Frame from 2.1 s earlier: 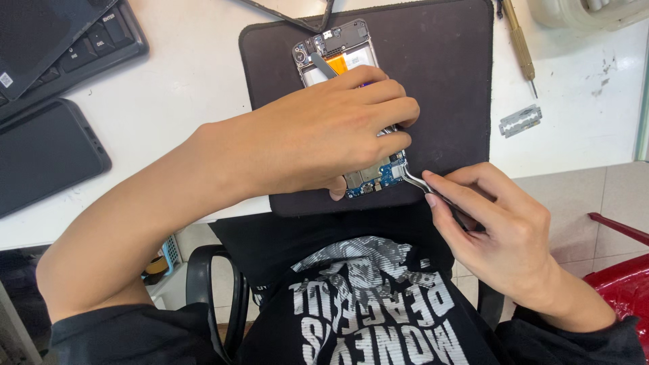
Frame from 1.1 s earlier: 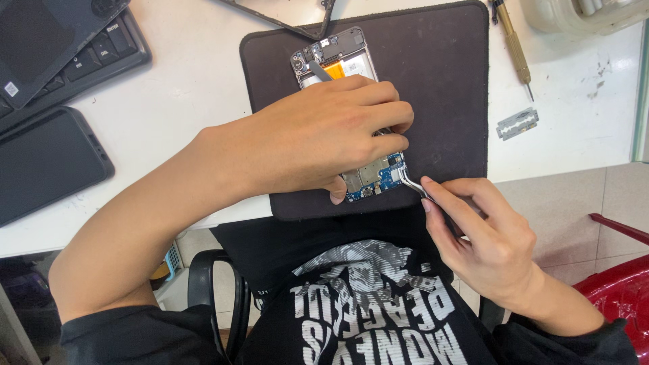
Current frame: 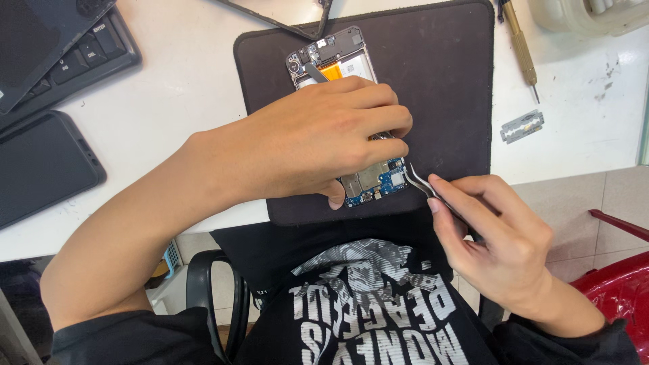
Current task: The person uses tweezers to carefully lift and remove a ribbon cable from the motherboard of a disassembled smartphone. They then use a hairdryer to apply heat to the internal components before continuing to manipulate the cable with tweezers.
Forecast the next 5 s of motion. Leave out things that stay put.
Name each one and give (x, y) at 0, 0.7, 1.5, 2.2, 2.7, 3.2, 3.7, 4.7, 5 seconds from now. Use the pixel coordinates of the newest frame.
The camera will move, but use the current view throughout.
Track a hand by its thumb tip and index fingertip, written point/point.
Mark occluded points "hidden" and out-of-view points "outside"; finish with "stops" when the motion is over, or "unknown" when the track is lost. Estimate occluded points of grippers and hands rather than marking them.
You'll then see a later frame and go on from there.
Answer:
disassembled smartphone: (348, 117) (347, 116) (348, 117) (343, 137) (349, 169) stops
dark curved metal tweezers: (446, 205) (450, 206) (452, 203) (477, 169) (475, 163) (469, 166) (469, 167) (470, 173) (484, 165)
left hand: (337, 196)/(389, 154) (338, 195)/(387, 154) (338, 199)/(387, 155) (349, 200)/(392, 111) (373, 217)/(384, 135) (374, 218)/(385, 138) (379, 218)/(382, 140) stops
right hand: (436, 201)/(435, 177) (436, 200)/(430, 180) (440, 200)/(433, 177) (460, 164)/(452, 149) (456, 169)/(449, 153) (457, 171)/(444, 156) (458, 175)/(442, 158) (465, 184)/(445, 167) (477, 173)/(460, 162)

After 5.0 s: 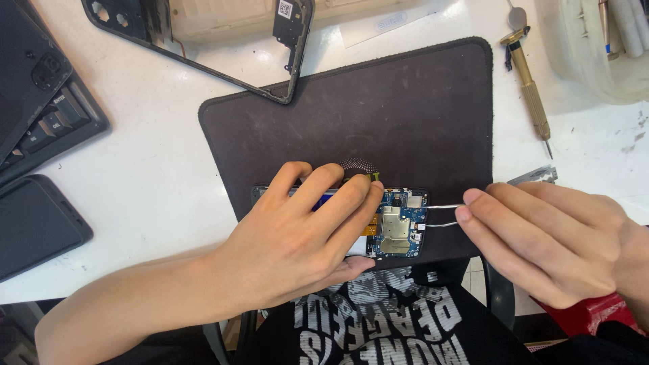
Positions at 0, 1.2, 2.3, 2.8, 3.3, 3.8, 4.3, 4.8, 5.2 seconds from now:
dark curved metal tweezers: (489, 214) (469, 203) (449, 189) (444, 182) (453, 150) (431, 136) (449, 149) (417, 148) (475, 143)
left hand: (371, 272)/(374, 193) (370, 271)/(372, 194) (366, 271)/(369, 194) (368, 273)/(371, 195) (358, 276)/(372, 195) (341, 275)/(375, 196) (339, 276)/(375, 198) (336, 273)/(371, 196) (342, 269)/(372, 193)
right hand: (481, 220)/(461, 209) (461, 220)/(448, 196) (452, 212)/(438, 195) (446, 208)/(425, 193) (434, 196)/(412, 180) (423, 185)/(396, 177) (428, 193)/(404, 185) (435, 202)/(400, 192) (474, 157)/(442, 151)

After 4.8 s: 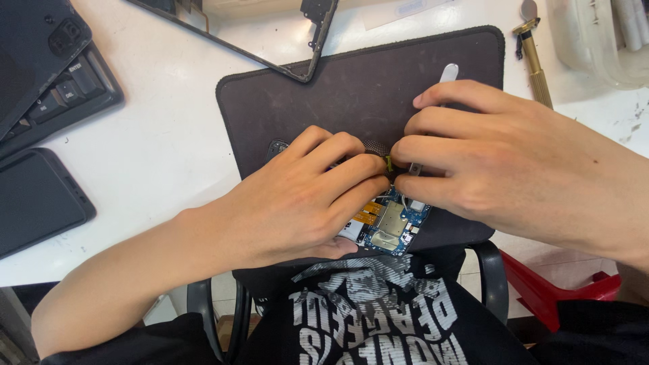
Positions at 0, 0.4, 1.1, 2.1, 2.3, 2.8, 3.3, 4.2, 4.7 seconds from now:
disassembled smartphone: (343, 198) (345, 198) (346, 198) (338, 179) (339, 171) (357, 187) (358, 194) (341, 195) (354, 269)
dark curved metal tweezers: (426, 137) (480, 132) (488, 156) (484, 175) (465, 151) (469, 155) (522, 155) (503, 147) (484, 120)
silver perforated curved tweezers: hidden hidden (328, 180) (314, 146) (300, 144) (295, 108) (282, 103) stops
left hand: (344, 257)/(382, 181) (351, 253)/(383, 179) (341, 203)/(345, 173) (318, 152)/(320, 126) (307, 149)/(307, 124) (283, 125)/(296, 93) (366, 239)/(334, 162) (343, 227)/(318, 157) (307, 301)/(389, 247)
right hand: (441, 188)/(409, 178) (479, 146)/(452, 138) (477, 149)/(453, 141) (391, 230)/(427, 140) (387, 211)/(396, 114) (418, 216)/(411, 116) (487, 161)/(497, 106) (483, 115)/(494, 106) (481, 113)/(481, 92)

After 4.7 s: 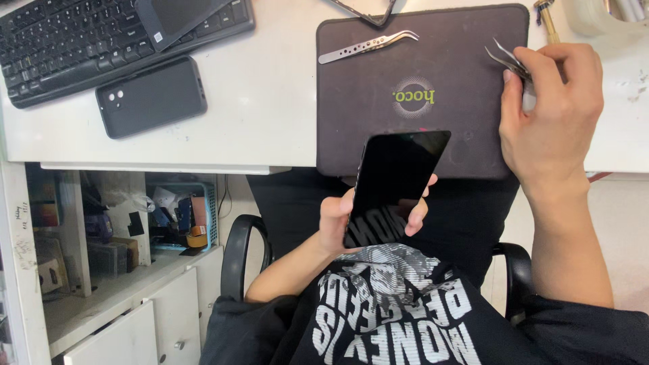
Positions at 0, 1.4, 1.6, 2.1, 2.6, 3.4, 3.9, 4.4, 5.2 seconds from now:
disassembled smartphone: (393, 189) (359, 224) (359, 224) (359, 215) (363, 225) (368, 198) (349, 179) (290, 205) (246, 268)
left hand: (353, 197)/(425, 186) (350, 253)/(345, 243) (348, 247)/(347, 243) (358, 246)/(351, 230) (365, 252)/(356, 239) (382, 211)/(373, 199) (341, 168)/(342, 162) (246, 190)/(252, 191) (215, 265)/(227, 253)
right hand: (518, 91)/(519, 69) (403, 235)/(398, 220) (398, 226)/(395, 219) (377, 235)/(386, 230) (385, 246)/(390, 240) (401, 210)/(409, 199) (413, 192)/(419, 167) (363, 246)/(362, 220) (382, 153)/(386, 144)

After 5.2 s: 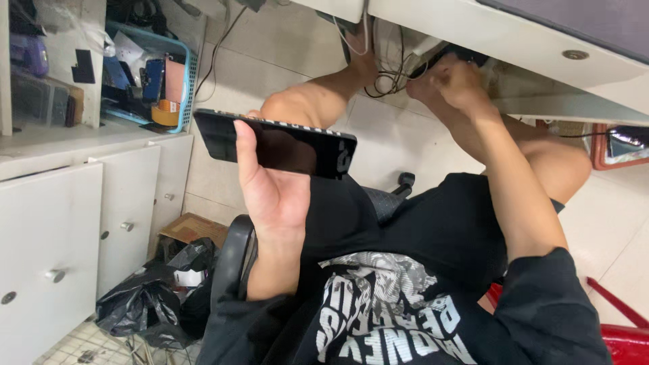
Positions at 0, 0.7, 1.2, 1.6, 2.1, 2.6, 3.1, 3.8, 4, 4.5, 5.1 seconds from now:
disassembled smartphone: (276, 145) (251, 155) (250, 143) (247, 146) (236, 162) (243, 163) (346, 200) (557, 260) (571, 262) (552, 243) (594, 250)
black USB charging cable: hidden hidden hidden hidden hidden hidden hidden (571, 163) (571, 163) (575, 159) outside
left hand: (236, 128)/(254, 118) (213, 142)/(219, 132) (214, 130)/(216, 119) (210, 132)/(217, 123) (200, 152)/(208, 139) (208, 154)/(216, 140) (321, 179)/(325, 165) (575, 233)/(579, 230) (592, 237)/(591, 230) (571, 215)/(567, 207) (615, 212)/(621, 213)
right hand: (429, 78)/(435, 70) (365, 38)/(369, 33) (372, 11)/outside (402, 30)/(413, 20) (376, 78)/(388, 82) (341, 67)/(345, 32) (423, 164)/(422, 145) (581, 172)/(573, 168) (569, 151)/(556, 151) (621, 129)/(614, 130) outside

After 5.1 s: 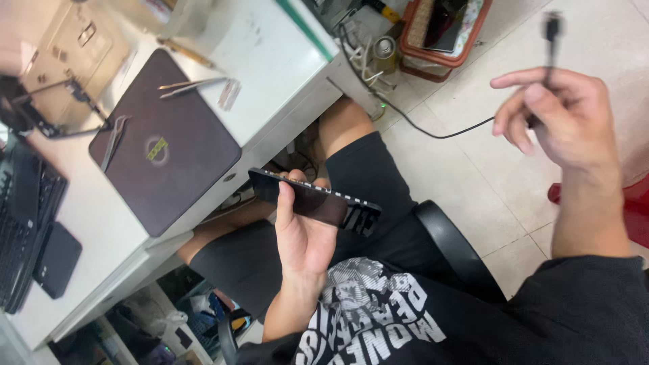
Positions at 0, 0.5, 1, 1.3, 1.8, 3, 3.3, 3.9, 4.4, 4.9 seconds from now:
disassembled smartphone: (315, 203) (221, 233) (201, 234) (201, 234) (206, 231) (211, 222) (204, 219) (228, 210) (233, 213) (236, 209)
black USB charging cable: (467, 130) (343, 153) (308, 196) (304, 171) (304, 160) (395, 95) (387, 93) (393, 94) stops
left hand: (280, 188)/(288, 181) (177, 235)/(178, 231) (165, 235)/(170, 228) (164, 235)/(171, 228) (171, 230)/(177, 224) (177, 219)/(183, 216) (170, 216)/(176, 212) (191, 204)/(196, 200) (196, 204)/(200, 203) (199, 202)/(203, 199)
right hand: (535, 92)/(506, 87) (337, 221)/(329, 186) (277, 237)/(253, 204) (275, 233)/(253, 221) (272, 231)/(255, 220) outside outside/(356, 0) (350, 5)/(352, 7) (348, 10)/(352, 9) (345, 10)/(351, 6)

